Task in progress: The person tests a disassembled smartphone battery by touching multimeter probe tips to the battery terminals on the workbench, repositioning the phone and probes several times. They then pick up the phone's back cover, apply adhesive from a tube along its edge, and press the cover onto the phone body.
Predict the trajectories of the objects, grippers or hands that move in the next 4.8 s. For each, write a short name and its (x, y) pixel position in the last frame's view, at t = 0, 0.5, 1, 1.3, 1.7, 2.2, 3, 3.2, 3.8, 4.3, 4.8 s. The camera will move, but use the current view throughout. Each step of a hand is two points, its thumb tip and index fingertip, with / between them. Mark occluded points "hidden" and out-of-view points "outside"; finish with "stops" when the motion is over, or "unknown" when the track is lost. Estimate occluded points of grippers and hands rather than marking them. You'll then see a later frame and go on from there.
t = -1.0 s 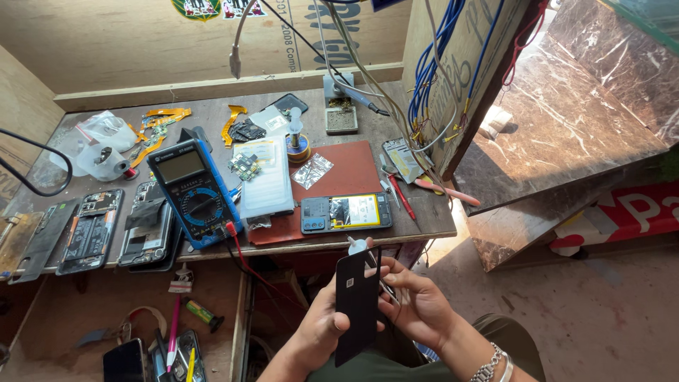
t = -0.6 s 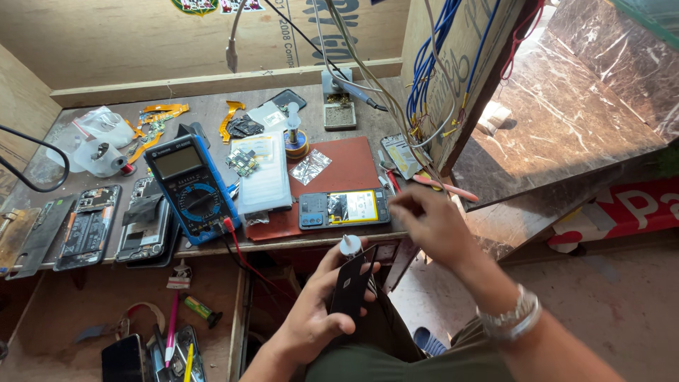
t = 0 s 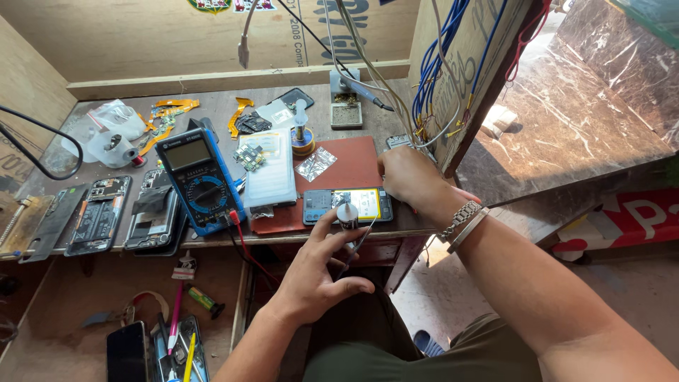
phone back cover: (356, 249) (367, 253) (373, 257) (373, 258) (373, 260) (373, 261) (384, 269) (384, 272) (351, 280) (322, 276) (310, 270)
black adhesive tube: (347, 225) (358, 230) (365, 233) (364, 235) (364, 237) (364, 237) (372, 249) (373, 253) (386, 274) (516, 198) (479, 179)
small adhesive tube cap: (377, 178) (376, 177) (367, 199) (366, 201) (366, 205) (366, 205) hidden hidden hidden (516, 164) hidden
left hand: (377, 293)/(365, 230) (383, 300)/(372, 239) (389, 302)/(380, 241) (388, 305)/(380, 242) (387, 307)/(380, 244) (387, 307)/(380, 246) (399, 312)/(388, 255) (397, 313)/(386, 261) (321, 283)/(378, 251) (286, 269)/(348, 237) (261, 283)/(329, 226)
right hand: (386, 180)/(381, 175) (379, 177)/(373, 165) (378, 195)/(372, 184) (376, 198)/(370, 187) (375, 202)/(369, 190) (375, 203)/(367, 191) (370, 222)/(391, 219) (371, 225)/(397, 223) (397, 266)/(378, 257) (519, 216)/(522, 203) (479, 211)/(468, 208)

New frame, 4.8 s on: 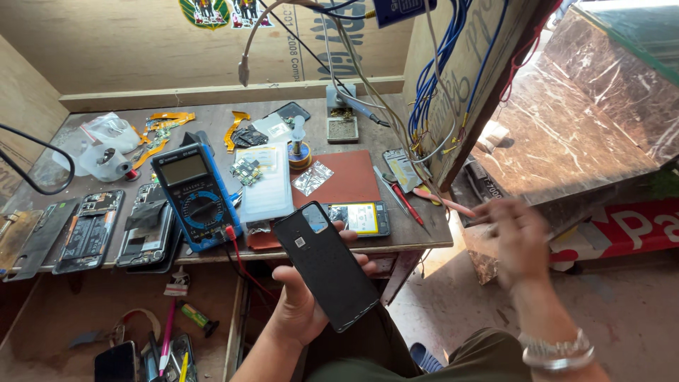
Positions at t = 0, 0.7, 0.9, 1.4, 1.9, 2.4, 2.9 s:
phone back cover: (325, 265) (363, 254) (396, 218) (326, 215) stops
left hand: (280, 275)/(341, 224) (298, 278)/(320, 225) (289, 252)/(278, 231) (285, 240)/(277, 227) (286, 238)/(278, 229) (288, 240)/(280, 234) (289, 240)/(279, 236)
right hand: (483, 212)/(472, 210) (408, 265)/(357, 270) (394, 237)/(381, 207) (356, 236)/(344, 211) stops

